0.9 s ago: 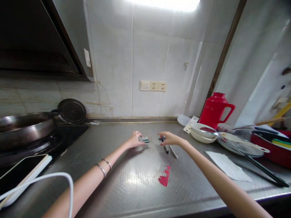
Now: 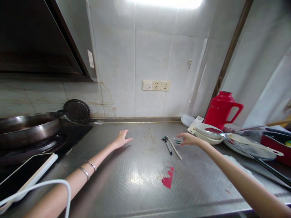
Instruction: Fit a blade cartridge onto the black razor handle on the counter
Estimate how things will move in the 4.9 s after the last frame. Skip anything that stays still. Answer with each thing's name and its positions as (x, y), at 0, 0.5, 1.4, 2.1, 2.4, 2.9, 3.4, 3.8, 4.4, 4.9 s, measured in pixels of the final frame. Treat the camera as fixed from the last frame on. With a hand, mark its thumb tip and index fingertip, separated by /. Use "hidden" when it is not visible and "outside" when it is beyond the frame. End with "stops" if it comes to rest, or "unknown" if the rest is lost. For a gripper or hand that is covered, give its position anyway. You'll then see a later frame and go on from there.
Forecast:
black and silver razor handle: (169, 147) (169, 147) (169, 147) (169, 147) (169, 147) (169, 147) (169, 147) (167, 145) (166, 144) (148, 140)
dark blade cartridge: (164, 139) (164, 139) (164, 139) (164, 139) (164, 139) (164, 139) (164, 139) (164, 139) (162, 136) (144, 131)
left hand: (132, 139)/(129, 132) (118, 139)/(116, 136) (114, 140)/(116, 138) (114, 141)/(116, 140) (114, 141)/(116, 137) (114, 141)/(116, 139) (114, 141)/(116, 138) (114, 141)/(116, 138) (115, 140)/(118, 138) (147, 136)/(144, 143)
right hand: (181, 145)/(176, 137) (182, 148)/(176, 140) (150, 139)/(153, 144) (150, 141)/(153, 146) (150, 141)/(153, 147) (150, 139)/(153, 146) (168, 142)/(172, 148) (169, 149)/(173, 153) (168, 147)/(172, 152) (151, 146)/(154, 151)

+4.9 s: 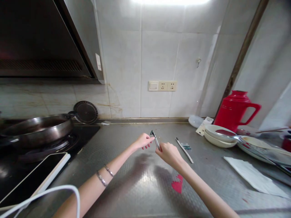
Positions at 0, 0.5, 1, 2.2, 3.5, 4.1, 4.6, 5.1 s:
black and silver razor handle: (156, 142) (148, 146) (136, 145) stops
white toothbrush: (185, 151) (185, 151) (185, 151) (184, 151) (143, 145) (143, 145) (146, 147) (146, 147)
dark blade cartridge: (152, 133) (146, 135) (136, 136) stops
left hand: (154, 138)/(152, 144) (149, 141)/(146, 146) (138, 141)/(137, 143) (136, 144)/(133, 150) (139, 143)/(136, 145) (139, 143)/(137, 146) (136, 137)/(134, 142) (139, 138)/(136, 143)
right hand: (159, 148)/(162, 153) (152, 151)/(157, 156) (164, 155)/(167, 162) (186, 152)/(190, 157) (147, 150)/(148, 152) (145, 150)/(149, 153) (187, 147)/(184, 140) (191, 150)/(185, 144)

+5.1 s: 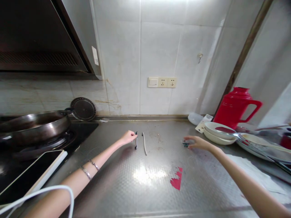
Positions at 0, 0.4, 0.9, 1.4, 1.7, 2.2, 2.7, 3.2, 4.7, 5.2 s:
clear pack of blade cartridges: (186, 144) (174, 140) (155, 143) (154, 141) (150, 140) stops
left hand: (138, 136)/(134, 140) (144, 138)/(142, 136) (153, 149)/(151, 139) (153, 147)/(151, 139) (151, 144)/(148, 138) (149, 144)/(147, 139) (146, 140)/(144, 136) (138, 141)/(134, 144) (118, 134)/(115, 132) (118, 135)/(115, 133)
right hand: (190, 147)/(184, 141) (177, 143)/(174, 136) (159, 148)/(155, 138) (158, 147)/(153, 133) (161, 147)/(156, 134) (161, 147)/(157, 136) (163, 139)/(161, 131) (165, 136)/(164, 133) stops

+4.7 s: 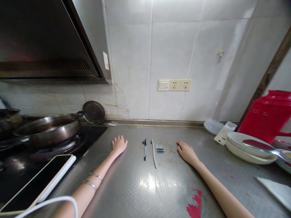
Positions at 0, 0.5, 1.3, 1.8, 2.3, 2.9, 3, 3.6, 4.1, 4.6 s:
black and silver razor handle: (145, 151) (145, 151) (146, 151) (143, 149) (138, 140) (137, 143) (137, 143) (138, 143) (142, 137) (146, 133)
dark blade cartridge: (144, 141) (144, 141) (145, 141) (144, 138) (142, 133) (142, 136) (142, 136) (143, 137) (145, 128) (149, 127)
left hand: (126, 140)/(123, 137) (126, 140)/(123, 138) (148, 147)/(143, 149) (146, 144)/(144, 146) (140, 134)/(142, 137) (141, 135)/(142, 142) (141, 135)/(141, 142) (143, 135)/(141, 142) (146, 128)/(144, 137) (149, 130)/(146, 140)
right hand: (179, 147)/(177, 143) (179, 147)/(177, 143) (179, 147)/(177, 143) (179, 147)/(177, 143) (179, 147)/(177, 143) (179, 147)/(177, 144) (179, 147)/(177, 144) (179, 147)/(177, 143) (162, 133)/(160, 128) (153, 124)/(151, 124)

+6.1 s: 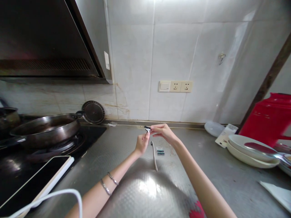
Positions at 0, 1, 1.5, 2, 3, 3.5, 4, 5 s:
black and silver razor handle: (147, 134) (148, 135) (144, 129) (145, 129) (145, 130) (146, 128) (154, 134) (154, 136)
white toothbrush: (154, 156) (154, 156) (154, 156) (154, 156) (153, 149) (173, 121) (172, 129) (173, 131)
dark blade cartridge: (148, 128) (148, 126) (148, 136) (145, 145) (145, 145) (145, 145) hidden hidden
left hand: (148, 133)/(147, 142) (150, 134)/(148, 142) (145, 127)/(144, 138) (146, 127)/(146, 138) (146, 128)/(145, 138) (147, 128)/(148, 134) (160, 137)/(157, 136) (160, 138)/(160, 140)
right hand: (152, 128)/(149, 129) (153, 128)/(150, 127) (150, 137)/(148, 135) (150, 142)/(147, 139) (154, 137)/(155, 140) (172, 111)/(168, 112) (171, 130)/(163, 125) (172, 132)/(164, 130)

